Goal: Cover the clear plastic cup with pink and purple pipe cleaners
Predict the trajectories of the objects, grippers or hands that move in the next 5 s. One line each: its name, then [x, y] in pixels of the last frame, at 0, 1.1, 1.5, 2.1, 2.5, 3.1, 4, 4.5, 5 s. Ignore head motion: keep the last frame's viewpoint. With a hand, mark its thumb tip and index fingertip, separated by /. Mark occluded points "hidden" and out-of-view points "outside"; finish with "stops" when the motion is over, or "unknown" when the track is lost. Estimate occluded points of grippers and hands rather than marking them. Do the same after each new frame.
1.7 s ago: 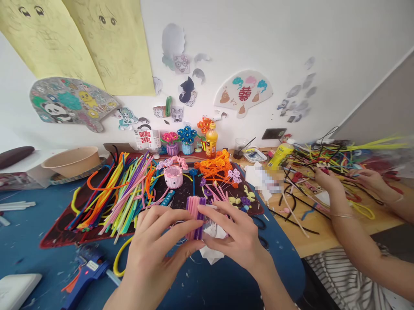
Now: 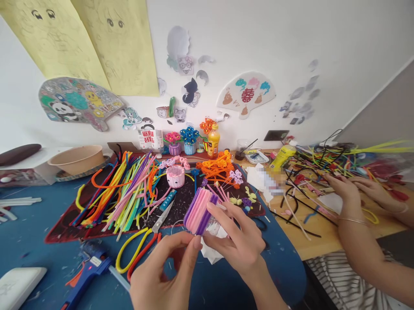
clear plastic cup with pink and purple stripes: [203, 214] [203, 230] [199, 222] [193, 225] [190, 226] [187, 237] [185, 240] [185, 215] [180, 215]
left hand: [198, 239]/[193, 244] [202, 250]/[195, 265] [192, 250]/[192, 270] [196, 245]/[197, 266] [197, 245]/[199, 267] [169, 251]/[168, 266] [170, 252]/[181, 232] [172, 222]/[174, 202] [181, 206]/[179, 196]
right hand: [208, 224]/[210, 204] [208, 258]/[216, 219] [202, 238]/[208, 208] [197, 237]/[194, 218] [196, 236]/[188, 223] [196, 240]/[186, 229] [197, 244]/[193, 219] [187, 227]/[190, 197] [191, 225]/[189, 195]

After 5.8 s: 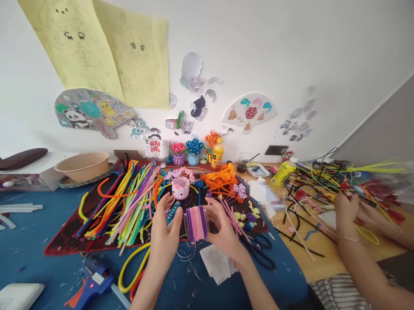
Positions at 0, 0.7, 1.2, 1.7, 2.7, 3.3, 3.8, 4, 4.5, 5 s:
clear plastic cup with pink and purple stripes: [197, 223] [194, 209] stops
pink pipe cleaner: hidden hidden hidden [231, 224] [221, 239] [212, 235] [225, 250] [229, 251] [225, 251] [219, 244]
left hand: [182, 209]/[173, 196] [196, 217]/[187, 196] [182, 242]/[182, 234] [213, 266]/[214, 266] [220, 232]/[217, 244] [215, 235]/[214, 237] [227, 258]/[226, 277] [232, 263]/[230, 287] [225, 258]/[224, 271] [209, 258]/[215, 245]
right hand: [197, 235]/[206, 201] [239, 225]/[234, 211] [235, 237]/[232, 237] [243, 233]/[240, 236] [240, 237]/[236, 240] [237, 236]/[230, 238] [235, 239]/[225, 244] [229, 247]/[221, 250] [224, 239]/[220, 250] [222, 231]/[214, 242]

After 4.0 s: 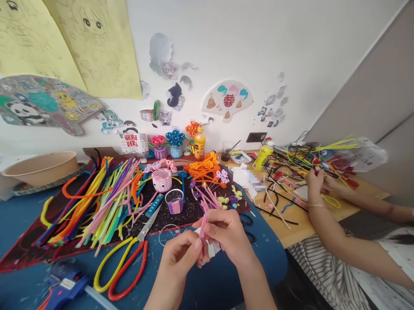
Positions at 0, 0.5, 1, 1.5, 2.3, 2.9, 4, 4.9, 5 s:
pink pipe cleaner: [203, 229] [200, 231] [195, 226] [195, 225] [188, 227] [185, 230] [187, 236] [192, 236] [192, 237]
left hand: [205, 240]/[205, 264] [200, 238]/[201, 251] [187, 241]/[191, 228] [186, 240]/[192, 224] [187, 228]/[189, 230] [180, 243]/[189, 238] [184, 236]/[184, 237] [182, 239]/[183, 237] [181, 240]/[183, 238]
right hand: [201, 224]/[196, 230] [196, 219]/[195, 231] [195, 212]/[190, 225] [199, 211]/[193, 223] [189, 225]/[188, 228] [185, 229]/[184, 240] [187, 239]/[182, 242] [204, 241]/[201, 232] [203, 242]/[200, 236]

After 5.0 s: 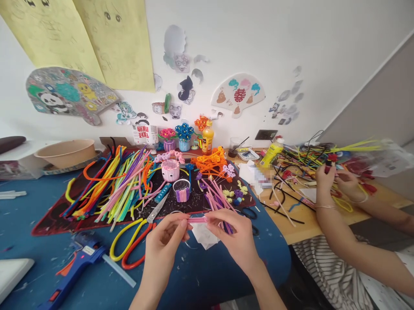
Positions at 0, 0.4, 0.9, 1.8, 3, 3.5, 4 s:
pink pipe cleaner: [197, 220] [195, 219] [191, 215] [175, 228] [164, 227] [164, 226] [166, 222]
blue hot glue gun: [85, 256] [85, 256] [85, 256] [84, 262] hidden [125, 276] [127, 271]
left hand: [188, 220]/[189, 220] [184, 220]/[186, 220] [182, 214]/[184, 214] [83, 282]/[56, 279] unknown
right hand: [208, 224]/[205, 220] [204, 221]/[200, 219] [204, 217]/[198, 218] [190, 227]/[186, 229] [176, 229]/[176, 229] [177, 227]/[178, 229] [179, 224]/[178, 225]

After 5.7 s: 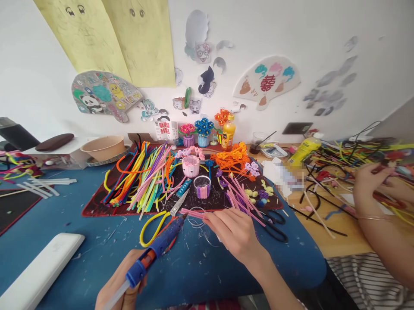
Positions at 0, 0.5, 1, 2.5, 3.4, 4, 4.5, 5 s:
clear plastic cup with pink and purple stripes: [202, 188] [202, 188] [202, 188] [204, 187] [209, 201] [210, 210] [208, 208] [206, 206]
pink pipe cleaner: [195, 214] [202, 211] [225, 203] [217, 195] [217, 199] [218, 207] [217, 205] hidden
blue hot glue gun: hidden hidden [138, 233] [127, 242] stops
right hand: [208, 218]/[206, 219] [217, 217]/[214, 218] [234, 204]/[233, 208] [224, 193]/[227, 200] [221, 196]/[219, 182] [215, 206]/[211, 192] [212, 209]/[209, 192] [208, 206]/[205, 188]

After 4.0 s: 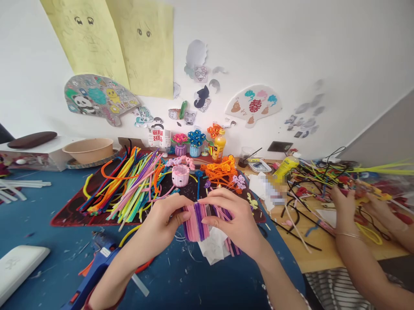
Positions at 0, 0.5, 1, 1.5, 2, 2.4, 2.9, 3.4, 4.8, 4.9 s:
clear plastic cup with pink and purple stripes: [196, 221] [194, 220] [192, 217] [194, 221] [190, 229] [190, 229] [190, 227] stops
left hand: [191, 208]/[195, 220] [190, 207]/[192, 219] [193, 203]/[196, 202] [190, 202]/[194, 196] [190, 208]/[191, 197] [190, 208]/[188, 198] [189, 206]/[187, 196] [186, 204]/[184, 193] [189, 206]/[188, 196] [192, 209]/[188, 196]
right hand: [201, 218]/[198, 204] [199, 220]/[196, 203] [195, 218]/[193, 199] [194, 219]/[197, 213] [192, 223]/[198, 226] [192, 239]/[199, 227] [193, 247]/[196, 226] [189, 242]/[193, 186] [195, 214]/[196, 185] [195, 218]/[197, 186]

